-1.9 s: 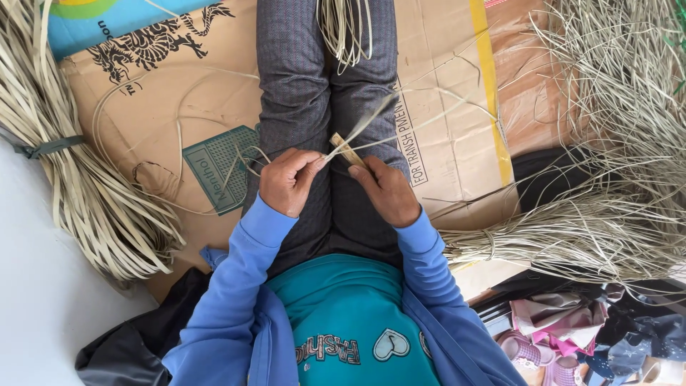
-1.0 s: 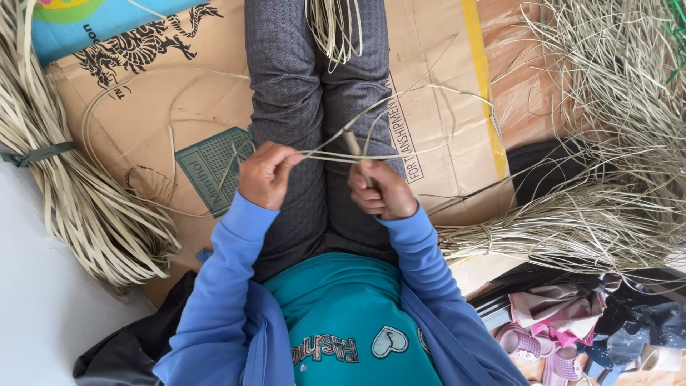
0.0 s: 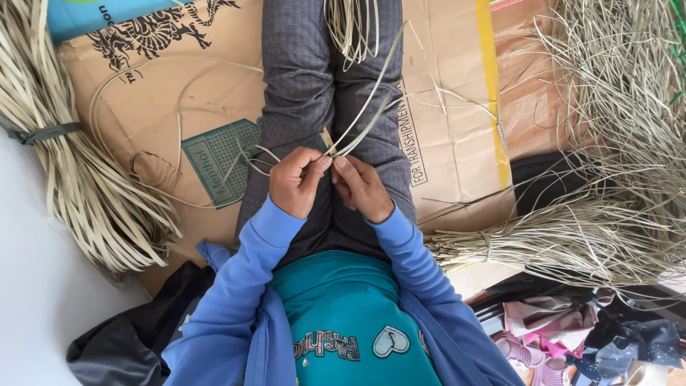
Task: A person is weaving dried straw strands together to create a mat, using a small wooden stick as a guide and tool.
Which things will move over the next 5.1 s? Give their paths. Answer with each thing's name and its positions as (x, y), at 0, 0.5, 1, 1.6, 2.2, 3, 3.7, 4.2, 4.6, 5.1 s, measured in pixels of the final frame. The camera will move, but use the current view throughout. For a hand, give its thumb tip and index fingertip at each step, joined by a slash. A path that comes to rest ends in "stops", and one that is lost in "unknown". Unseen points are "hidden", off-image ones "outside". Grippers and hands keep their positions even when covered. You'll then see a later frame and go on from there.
small wooden stick: (333, 151) (408, 150) (334, 151) (335, 162) (365, 141) (359, 158) (340, 151) (333, 154) (405, 157) (329, 143)
few thin straw strands: (330, 154) (287, 139) (329, 161) (334, 169) (314, 165) (320, 171) (333, 164) (333, 163) (291, 152) (325, 156)
left hand: (327, 154)/(325, 165) (276, 138)/(274, 146) (328, 161)/(325, 170) (334, 166)/(330, 176) (310, 160)/(312, 173) (316, 164)/(313, 174) (329, 161)/(327, 171) (330, 162)/(326, 174) (283, 147)/(279, 157) (324, 157)/(324, 163)
right hand: (341, 158)/(332, 180) (418, 148)/(405, 176) (337, 161)/(330, 176) (343, 165)/(342, 192) (375, 144)/(352, 163) (364, 163)/(365, 190) (341, 160)/(334, 171) (338, 161)/(334, 183) (404, 160)/(396, 179) (336, 156)/(325, 173)

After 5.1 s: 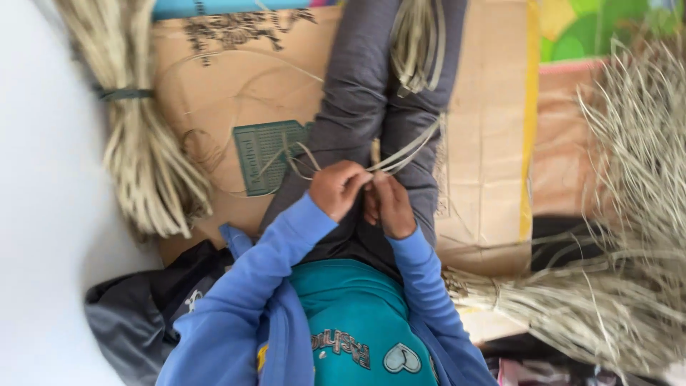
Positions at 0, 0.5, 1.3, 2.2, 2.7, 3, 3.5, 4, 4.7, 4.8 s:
small wooden stick: (376, 161) (423, 173) (392, 161) (401, 168) (443, 171) (368, 171) (364, 184) (402, 181) (412, 174) (411, 172)
few thin straw strands: (371, 172) (355, 168) (388, 171) (367, 180) (345, 167) (369, 181) (367, 195) (350, 190) (320, 158) (341, 172)
left hand: (371, 172)/(368, 177) (347, 160)/(348, 168) (380, 172)/(380, 174) (366, 177)/(358, 186) (342, 166)/(338, 173) (367, 183)/(361, 187) (362, 193)/(356, 198) (348, 186)/(346, 191) (280, 145)/(282, 145) (273, 139)/(287, 122)
right hand: (380, 174)/(365, 187) (426, 180)/(418, 203) (397, 175)/(383, 185) (411, 169)/(396, 194) (465, 184)/(433, 201) (368, 182)/(361, 199) (375, 185)/(365, 212) (408, 176)/(395, 205) (426, 174)/(401, 197) (421, 174)/(399, 196)

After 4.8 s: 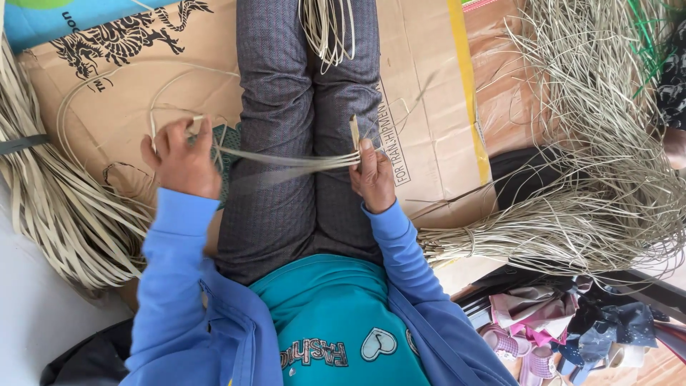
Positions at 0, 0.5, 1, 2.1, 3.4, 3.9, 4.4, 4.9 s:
small wooden stick: (356, 142) (346, 154) (338, 151) (427, 152) (414, 131) (321, 164) (394, 144) (333, 157)
few thin straw strands: (284, 162) (342, 173) (338, 165) (292, 153) (302, 174) (327, 181) (287, 168) (330, 169)
left hand: (201, 146)/(208, 123) (353, 181)/(340, 161) (335, 169)/(331, 172) (283, 151)/(283, 156) (296, 172)/(297, 181) (322, 176)/(318, 188) (278, 164)/(277, 174) (324, 168)/(324, 181)
right hand: (367, 141)/(352, 170) (360, 157)/(352, 176) (344, 162)/(341, 175) (437, 158)/(411, 180) (426, 141)/(398, 150) (329, 167)/(329, 191) (403, 148)/(395, 175) (334, 171)/(329, 180)

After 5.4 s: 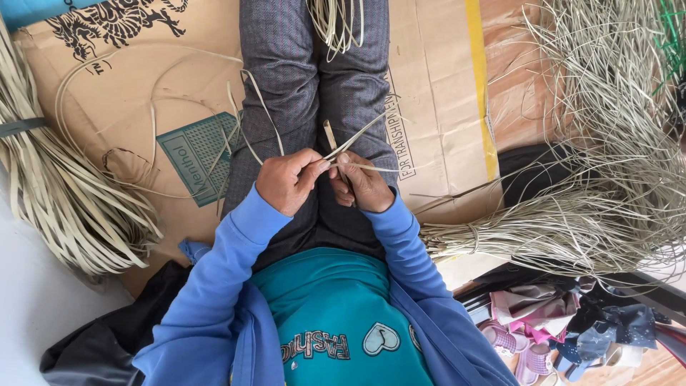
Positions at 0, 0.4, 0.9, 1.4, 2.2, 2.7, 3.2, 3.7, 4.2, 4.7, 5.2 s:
small wooden stick: (337, 155) (348, 153) (386, 144) (328, 150) (478, 147) (415, 160) (358, 140) (467, 95) (409, 150) (377, 159) (400, 114)
few thin straw strands: (330, 160) (315, 161) (285, 146) (320, 158) (332, 150) (352, 168) (349, 170) (344, 197) (344, 179) (355, 179) (343, 204)
left hand: (321, 160)/(319, 173) (309, 151)/(305, 165) (277, 147)/(275, 157) (317, 157)/(311, 165) (329, 151)/(322, 160) (347, 169)/(341, 175) (343, 173)/(334, 186) (344, 195)/(327, 211) (340, 179)/(331, 193) (348, 179)/(344, 188) (349, 199)/(338, 215)
right hand: (341, 155)/(330, 176) (354, 158)/(351, 182) (400, 135)/(373, 149) (336, 152)/(331, 180) (465, 146)/(448, 158) (411, 153)/(383, 150) (344, 143)/(362, 154) (452, 90)/(445, 111) (396, 139)/(381, 162) (366, 144)/(363, 175) (391, 119)/(401, 139)

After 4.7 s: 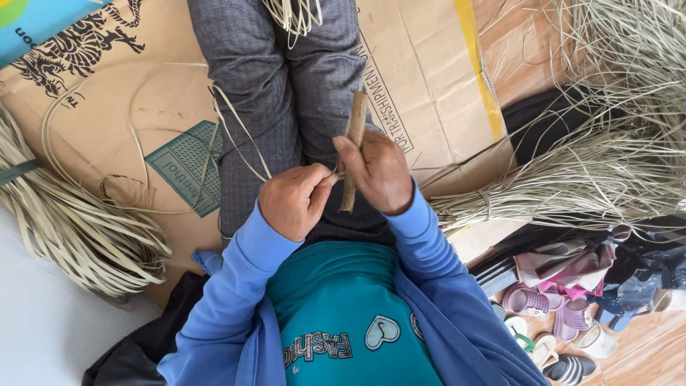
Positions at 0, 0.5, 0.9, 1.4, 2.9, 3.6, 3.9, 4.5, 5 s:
small wooden stick: (354, 150) (377, 95) (420, 73) (339, 148) (433, 78) (306, 154) (306, 157) (365, 129) (344, 128)
few thin straw strands: (336, 175) (329, 202) (316, 192) (332, 186) (297, 196) (308, 171) (313, 172) (285, 179) (262, 144)
left hand: (329, 176)/(327, 185) (329, 198)/(322, 216) (313, 193)/(306, 209) (326, 187)/(320, 203) (291, 200)/(286, 214) (305, 173)/(300, 184) (307, 178)/(300, 189) (277, 180)/(272, 195) (181, 164)/(192, 121)
right hand: (337, 138)/(343, 169) (367, 102)/(383, 120) (405, 71)/(409, 93) (323, 143)/(347, 165) (417, 73)/(419, 104) (316, 168)/(312, 178) (317, 166)/(318, 189) (370, 129)/(371, 163) (346, 138)/(345, 164)

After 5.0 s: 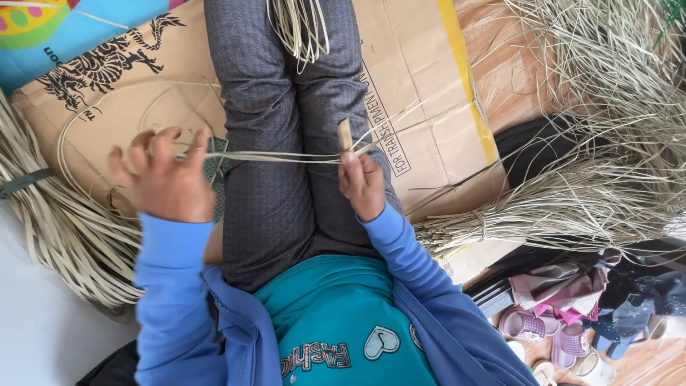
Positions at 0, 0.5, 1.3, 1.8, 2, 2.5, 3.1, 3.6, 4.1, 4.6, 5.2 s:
small wooden stick: (346, 144) (333, 152) (384, 168) (359, 164) (366, 156) (479, 115) (358, 172) (422, 113) (371, 179) (364, 155) (460, 120)
few thin straw strands: (268, 157) (325, 166) (328, 168) (342, 176) (345, 188) (325, 199) (345, 193) (344, 209) (342, 199) (344, 199) (329, 207)
left hand: (190, 172)/(204, 132) (325, 169)/(323, 169) (323, 169)/(322, 171) (336, 182)/(334, 181) (341, 188)/(337, 194) (323, 197)/(318, 211) (343, 193)/(336, 202) (340, 205)/(332, 222) (336, 196)/(332, 212) (339, 200)/(332, 212) (327, 203)/(321, 219)
right hand: (347, 153)/(346, 178) (334, 161)/(328, 181) (395, 151)/(350, 161) (349, 152)/(339, 173) (349, 152)/(363, 175) (474, 98)/(460, 125) (339, 161)/(343, 178) (408, 104)/(418, 133) (359, 165)/(340, 189) (346, 150)/(370, 172) (449, 103)/(453, 126)

